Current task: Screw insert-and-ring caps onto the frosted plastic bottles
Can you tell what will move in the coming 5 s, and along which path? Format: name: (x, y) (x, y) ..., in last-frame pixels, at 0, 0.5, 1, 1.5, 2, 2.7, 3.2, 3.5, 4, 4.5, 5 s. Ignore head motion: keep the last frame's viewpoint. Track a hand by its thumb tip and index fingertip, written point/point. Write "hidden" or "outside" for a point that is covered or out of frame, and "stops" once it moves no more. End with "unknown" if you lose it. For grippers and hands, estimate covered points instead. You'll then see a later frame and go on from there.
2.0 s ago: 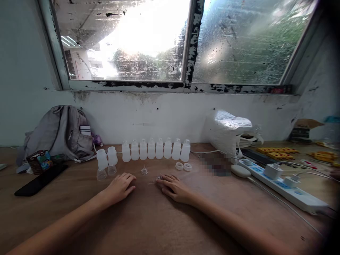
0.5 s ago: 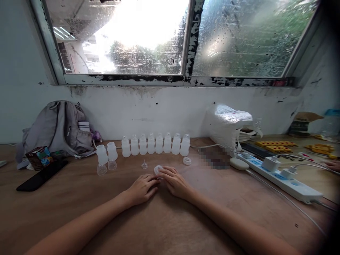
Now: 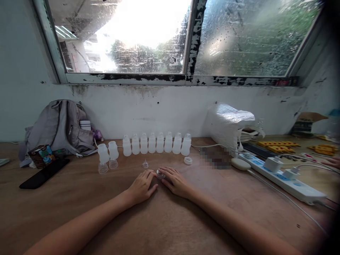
clear silicone nipple: (157, 178) (153, 180) (154, 185) (155, 186) (158, 182) (158, 185) hidden hidden hidden (157, 186) (158, 187)
white screw ring: (159, 174) (152, 180) (153, 185) (154, 186) (154, 182) (155, 185) (157, 187) (157, 185) (156, 188) (155, 184) (154, 184)
left hand: (157, 185)/(159, 178) (158, 185)/(157, 177) (159, 191)/(158, 182) (161, 196)/(159, 183) (160, 190)/(157, 177) (160, 194)/(159, 180) (161, 195)/(161, 184) (161, 192)/(162, 181) (160, 196)/(160, 184) (157, 188)/(156, 187) (158, 191)/(155, 186)
right hand: (164, 181)/(158, 171) (163, 184)/(155, 178) (160, 187)/(158, 183) (159, 185)/(158, 187) (165, 182)/(165, 184) (161, 186)/(161, 189) (162, 189)/(160, 192) (163, 187)/(161, 195) (160, 187)/(164, 199) (159, 185)/(162, 198) (160, 185)/(166, 197)

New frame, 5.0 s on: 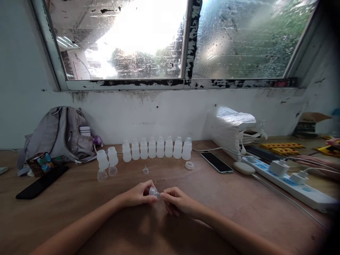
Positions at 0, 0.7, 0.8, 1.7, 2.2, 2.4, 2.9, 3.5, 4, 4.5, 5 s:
clear silicone nipple: (158, 195) (158, 196) (162, 188) (164, 180) (170, 174) (171, 173) (172, 174) (172, 177) (172, 180) (171, 179) (170, 177)
white screw ring: (154, 193) (154, 195) (158, 187) (160, 178) (166, 173) (167, 173) (167, 175) (166, 179) stops
frosted plastic bottle: (113, 156) (113, 156) (113, 156) (137, 169) (155, 183) (154, 182) (153, 182) (154, 182) (154, 185) stops
left hand: (158, 200)/(155, 194) (154, 205)/(156, 188) (146, 183)/(146, 166) (138, 161)/(140, 161) (161, 195)/(158, 176) (160, 194)/(155, 176) (157, 188)/(151, 180) (157, 188)/(150, 179) (158, 191)/(152, 181) (158, 191)/(152, 182) (156, 188)/(151, 183)
right hand: (160, 193)/(167, 207) (161, 197)/(165, 204) (163, 189)/(168, 196) (167, 181)/(168, 187) (173, 174)/(172, 174) (175, 173)/(174, 173) (175, 174)/(175, 176) (174, 177)/(175, 182) (174, 175)/(182, 187) (173, 178)/(176, 182) (173, 178)/(173, 179)

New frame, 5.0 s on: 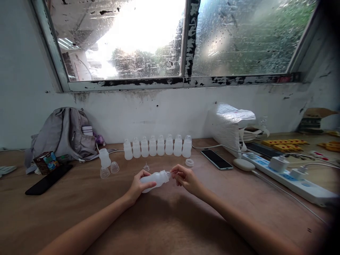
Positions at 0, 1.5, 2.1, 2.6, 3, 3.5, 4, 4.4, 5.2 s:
clear silicone nipple: (169, 174) hidden (161, 161) (166, 155) (148, 167) (143, 181) hidden hidden hidden
white screw ring: (164, 176) (163, 159) (161, 165) (166, 159) (154, 168) (149, 181) (148, 180) (149, 185) (151, 192)
frosted plastic bottle: (152, 181) (162, 173) (161, 176) (165, 172) (166, 171) (161, 180) (162, 180) (164, 183) (168, 191)
clear dome cap: (115, 168) (115, 168) (115, 168) (117, 167) (139, 166) (140, 180) (142, 180) (144, 185) (146, 191)
left hand: (156, 183)/(151, 179) (170, 176)/(169, 172) (159, 192)/(160, 174) (113, 167)/(118, 162) (134, 161)/(138, 172) (136, 170)/(134, 188) (139, 174)/(139, 184) (140, 178)/(142, 189) (142, 184)/(144, 192)
right hand: (172, 174)/(173, 175) (159, 158)/(160, 159) (159, 174)/(157, 167) (166, 179)/(165, 169) (172, 168)/(170, 168) (167, 176)/(165, 176) (168, 175)/(165, 176) (169, 177)/(166, 179) (176, 188)/(171, 183)

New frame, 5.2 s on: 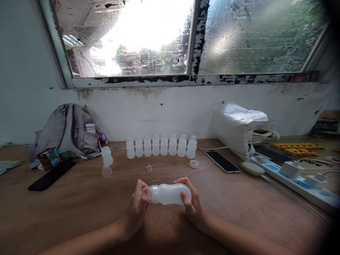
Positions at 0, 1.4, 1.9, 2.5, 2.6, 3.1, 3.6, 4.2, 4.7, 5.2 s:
white screw ring: (155, 194) (121, 145) stops
frosted plastic bottle: (173, 194) (122, 151) stops
clear dome cap: (150, 194) (120, 140) stops
clear silicone nipple: (149, 167) (149, 167) (149, 167) (149, 167) (149, 167) (157, 168) (165, 183) (169, 181) (170, 184) (170, 184)
white screw ring: (194, 164) (194, 164) (194, 164) (194, 164) (194, 163) (180, 163) (169, 174) (170, 180) (170, 185) (167, 183)
left hand: (145, 185)/(147, 194) (124, 140)/(120, 139) (124, 140)/(120, 135) (156, 177)/(155, 169) (158, 177)/(155, 170) (161, 180)/(162, 170) (167, 188)/(165, 186) (163, 182)/(165, 179) (165, 187)/(165, 181) (169, 195)/(166, 175)
right hand: (181, 191)/(176, 186) (183, 166)/(181, 170) (179, 171)/(178, 175) (183, 172)/(183, 166) (186, 171)/(187, 165) (180, 174)/(176, 164) (172, 186)/(166, 180) (174, 190)/(171, 190) (173, 192)/(169, 191) (170, 181)/(171, 183)

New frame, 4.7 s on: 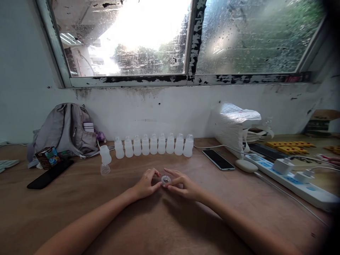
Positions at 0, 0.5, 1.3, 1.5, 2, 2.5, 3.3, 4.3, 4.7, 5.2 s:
clear silicone nipple: (166, 180) (166, 181) (164, 183) (164, 184) (164, 184) (171, 176) (169, 175) (175, 164) (175, 166) (176, 172)
white screw ring: (166, 181) (162, 179) (160, 181) (160, 182) (160, 181) (170, 179) (166, 175) (171, 164) (171, 168) (171, 173)
frosted plastic bottle: (105, 154) (105, 154) (105, 154) (105, 154) (105, 154) (105, 154) (116, 144) (160, 175) stops
left hand: (162, 183)/(162, 178) (165, 191)/(163, 173) (163, 191)/(160, 182) (162, 191)/(160, 182) (161, 190)/(160, 180) (128, 165)/(126, 160) (121, 145)/(118, 138) (164, 182)/(162, 173) (162, 178)/(160, 172) (163, 181)/(161, 173)
right hand: (169, 188)/(165, 187) (167, 178)/(167, 179) (170, 186)/(170, 190) (171, 186)/(170, 190) (169, 185)/(170, 190) (172, 174)/(173, 176) (170, 174)/(170, 174) (178, 166)/(177, 163) (178, 168)/(174, 161) (177, 165)/(184, 177)

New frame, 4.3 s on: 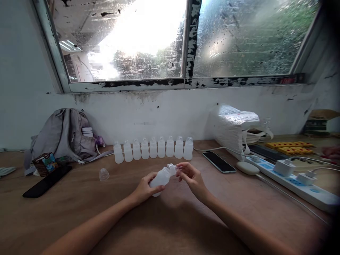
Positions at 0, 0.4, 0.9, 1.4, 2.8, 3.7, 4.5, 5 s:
clear silicone nipple: (175, 169) (175, 171) (177, 177) (176, 176) hidden (161, 166) (149, 181) (147, 180)
white screw ring: (171, 169) (171, 173) (171, 179) (171, 179) (172, 188) (161, 172) (154, 180) (153, 179)
frosted plastic bottle: (159, 181) (159, 180) (159, 182) (160, 183) (163, 191) (161, 185) (166, 181) (165, 182)
clear dome cap: (104, 174) (104, 174) (104, 174) (104, 174) (104, 174) (104, 174) (103, 174) (145, 180)
left hand: (164, 187)/(162, 178) (162, 184)/(160, 177) (163, 187)/(161, 178) (163, 191)/(161, 177) (163, 198)/(160, 183) (161, 191)/(162, 184) (108, 180)/(109, 169) (145, 179)/(145, 175)
right hand: (178, 171)/(177, 168) (178, 172)/(174, 165) (177, 170)/(185, 182) (177, 170)/(183, 181) (168, 183)/(171, 190) (163, 192)/(162, 181) (172, 175)/(173, 175) (172, 176)/(173, 176)

